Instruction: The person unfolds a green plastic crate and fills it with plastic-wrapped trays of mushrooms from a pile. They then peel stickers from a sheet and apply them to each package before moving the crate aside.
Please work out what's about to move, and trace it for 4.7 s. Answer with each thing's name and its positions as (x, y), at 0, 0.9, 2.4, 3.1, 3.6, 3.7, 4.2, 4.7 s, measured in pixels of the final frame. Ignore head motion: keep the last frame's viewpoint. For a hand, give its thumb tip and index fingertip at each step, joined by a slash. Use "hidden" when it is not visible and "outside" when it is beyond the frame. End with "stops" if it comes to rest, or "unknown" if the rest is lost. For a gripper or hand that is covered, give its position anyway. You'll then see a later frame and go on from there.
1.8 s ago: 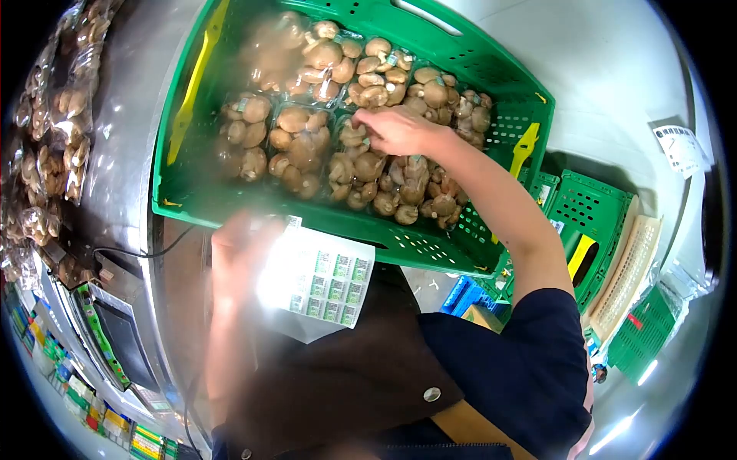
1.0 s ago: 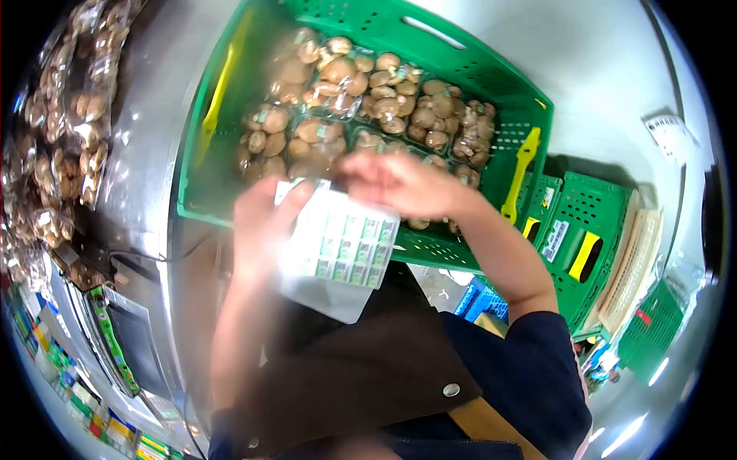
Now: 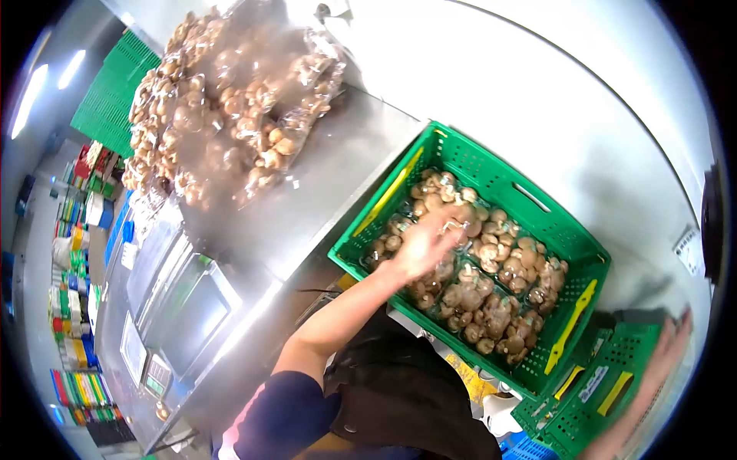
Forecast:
wrapped mushroom tray: hidden hidden (483, 269) (534, 254) stops
wrapped mushroom tray: hidden hidden (458, 235) (458, 235) (475, 224) (479, 217) (461, 199) (469, 209)
wrapped mushroom tray: hidden (269, 87) (444, 187) (455, 182) (435, 184) stops
wrapped mushroom tray: hidden hidden hidden hidden hidden hidden (273, 139) (277, 160)
left hand: (461, 234)/(457, 211) (264, 97)/(281, 96) (439, 190)/(434, 191) (442, 186)/(446, 194) (411, 189)/(418, 194) (414, 189)/(420, 195) (385, 180)/(392, 193) (247, 183)/(257, 189)
right hand: (676, 325)/(691, 311) (328, 59)/(343, 63) (532, 297)/(554, 296) (541, 261)/(561, 253) (475, 234)/(501, 232) (483, 221)/(501, 221) (457, 184)/(480, 169) (292, 128)/(309, 124)

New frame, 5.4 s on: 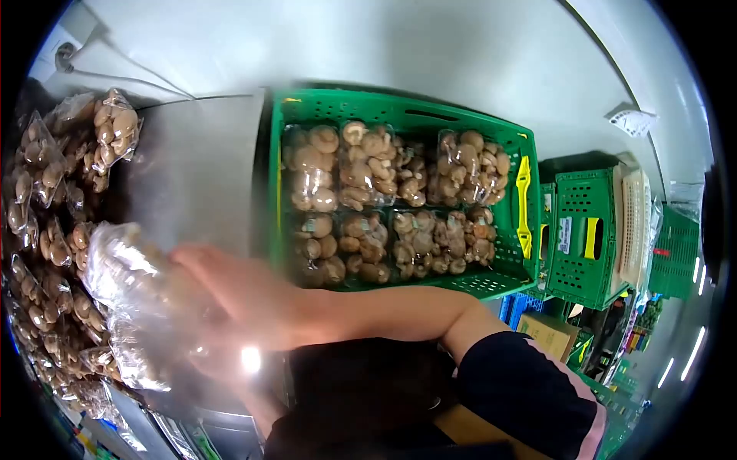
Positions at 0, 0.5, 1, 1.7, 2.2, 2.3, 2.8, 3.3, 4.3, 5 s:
wrapped mushroom tray: (132, 276) (417, 164) (416, 167) (416, 167) (416, 167) (416, 167) (416, 166) (418, 161) hidden (418, 167)
wrapped mushroom tray: (144, 339) (241, 264) (345, 262) (314, 261) (328, 257) (313, 251) stops
wrapped mushroom tray: hidden (140, 278) (140, 278) (137, 290) (395, 256) (375, 253) stops
wrapped mushroom tray: hidden hidden hidden hidden hidden hidden hidden hidden (106, 358) (241, 332)
wrapped mushroom tray: hidden hidden hidden hidden hidden hidden hidden hidden (92, 314) (277, 231)
left hand: (183, 349)/(183, 316) (233, 301)/(236, 263) (207, 301)/(195, 281) (164, 317)/(131, 327) (346, 231)/(312, 198) (338, 203)/(300, 172) (380, 213)/(382, 173) (378, 205)/(391, 175) (120, 365)/(120, 347) (255, 361)/(239, 324)
right hand: (200, 324)/(184, 249) (419, 202)/(429, 170) (356, 255)/(351, 237) (345, 270)/(324, 237) (408, 244)/(396, 228) (384, 246)/(378, 232) (431, 206)/(426, 169) (420, 198)/(407, 164) (90, 320)/(94, 296) (314, 278)/(311, 234)

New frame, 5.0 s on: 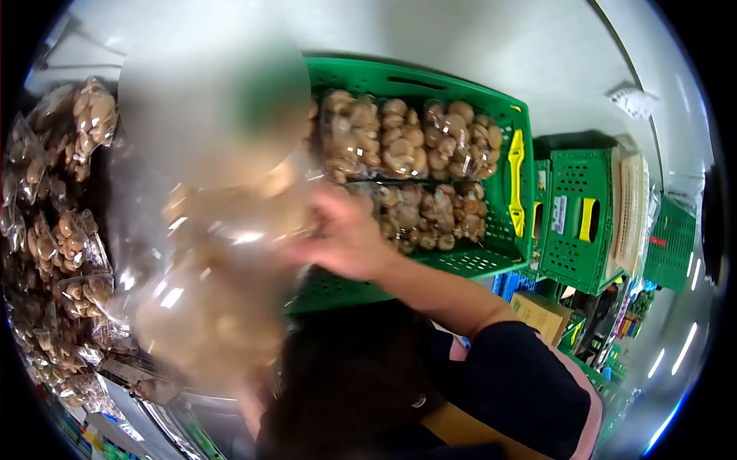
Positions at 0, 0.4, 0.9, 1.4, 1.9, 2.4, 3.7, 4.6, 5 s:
wrapped mushroom tray: (213, 316) (433, 216) (476, 218) (476, 218) (476, 218) (440, 217) (424, 221) (406, 216) (412, 222)
wrapped mushroom tray: hidden (474, 202) (474, 202) (478, 210) (485, 237) (471, 236) (464, 221) (447, 215) (449, 218)
wrapped mushroom tray: (242, 207) (498, 212) (474, 218) (492, 222) (500, 207) (500, 207) (500, 207) (485, 214) (489, 215)
left hand: (230, 345)/(215, 307) (413, 235)/(399, 228) (481, 211)/(451, 177) (470, 221)/(466, 194) (477, 262)/(493, 247) (434, 217)/(400, 179) (454, 235)/(439, 206) (450, 243)/(475, 236) (405, 251)/(423, 214)
right hand: (279, 257)/(277, 210) (481, 235)/(493, 212) (481, 193)/(487, 178) (482, 182)/(489, 189) (497, 215)/(506, 222) (493, 238)/(491, 219) (492, 231)/(501, 219) (485, 215)/(486, 195) (597, 411)/(594, 409)

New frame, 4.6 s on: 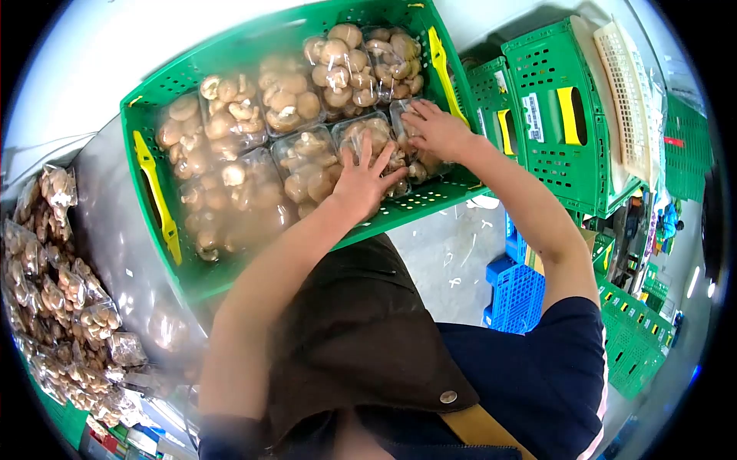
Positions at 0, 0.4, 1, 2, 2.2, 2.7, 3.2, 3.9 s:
sheet of green stickers: hidden hidden hidden (643, 121) (643, 121) (643, 121) (690, 137) (428, 273)
left hand: (375, 185)/(406, 168) (314, 208)/(314, 162) (312, 210)/(314, 162) (656, 133)/(665, 126) (649, 127)/(657, 119) (584, 121)/(590, 102) (583, 166)/(585, 118) (406, 239)/(402, 231)
right hand: (413, 139)/(408, 116) outside outside (642, 391)/(655, 376) (653, 367)/(665, 346) (672, 156)/(671, 154) (685, 145)/(693, 138) (435, 238)/(436, 225)

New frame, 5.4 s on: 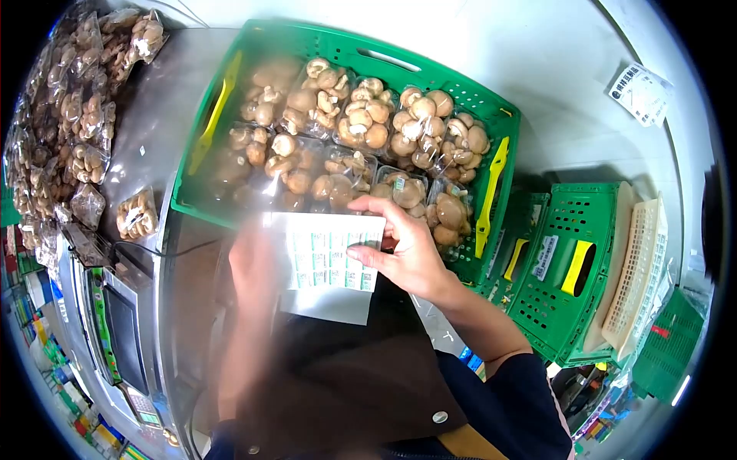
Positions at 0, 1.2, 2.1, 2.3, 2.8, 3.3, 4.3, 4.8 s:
sheet of green stickers: (326, 264) (300, 265) (333, 263) (334, 267) (316, 256) (304, 255) (234, 232) (249, 230)
small green sticker: hidden hidden hidden hidden hidden hidden (299, 71) (225, 141)
left hand: (266, 228)/(275, 224) (251, 236)/(247, 248) (310, 209)/(302, 223) (312, 213)/(304, 224) (293, 205)/(285, 218) (281, 207)/(276, 217) (211, 200)/(221, 214) (236, 149)/(258, 148)
right hand: (352, 257)/(353, 208) (333, 240)/(342, 241) (467, 102)/(472, 109) (478, 114)/(482, 115) (465, 105)/(468, 98) (408, 86)/(397, 70) (300, 59)/(286, 57) (243, 141)/(232, 113)

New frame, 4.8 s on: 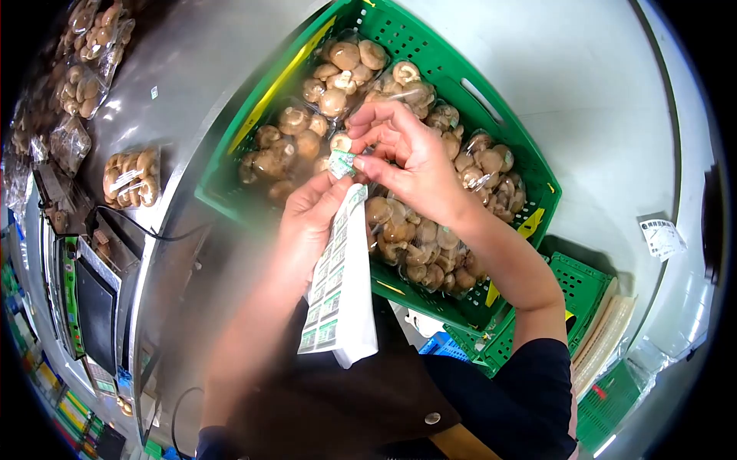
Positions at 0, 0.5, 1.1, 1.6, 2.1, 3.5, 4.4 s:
sheet of green stickers: (341, 282) (322, 303) (300, 314) (323, 311) (273, 291) (373, 337) (367, 307)
small green sticker: (342, 163) (349, 198) (312, 190) (307, 179) (358, 39) (383, 54) (383, 54)
small green sticker: (344, 161) (396, 105) (409, 85) (417, 74) stops
left hand: (344, 172)/(363, 174) (347, 203)/(371, 211) (326, 213)/(336, 198) (334, 212)/(333, 184) (264, 190)/(270, 172) (336, 304)/(327, 314) (317, 287)/(310, 289)
right hand: (357, 165)/(354, 122) (413, 104)/(402, 82) (420, 75)/(398, 57) (326, 187)/(326, 172) (368, 42)/(372, 35) (372, 316)/(377, 307) (399, 300)/(406, 268)

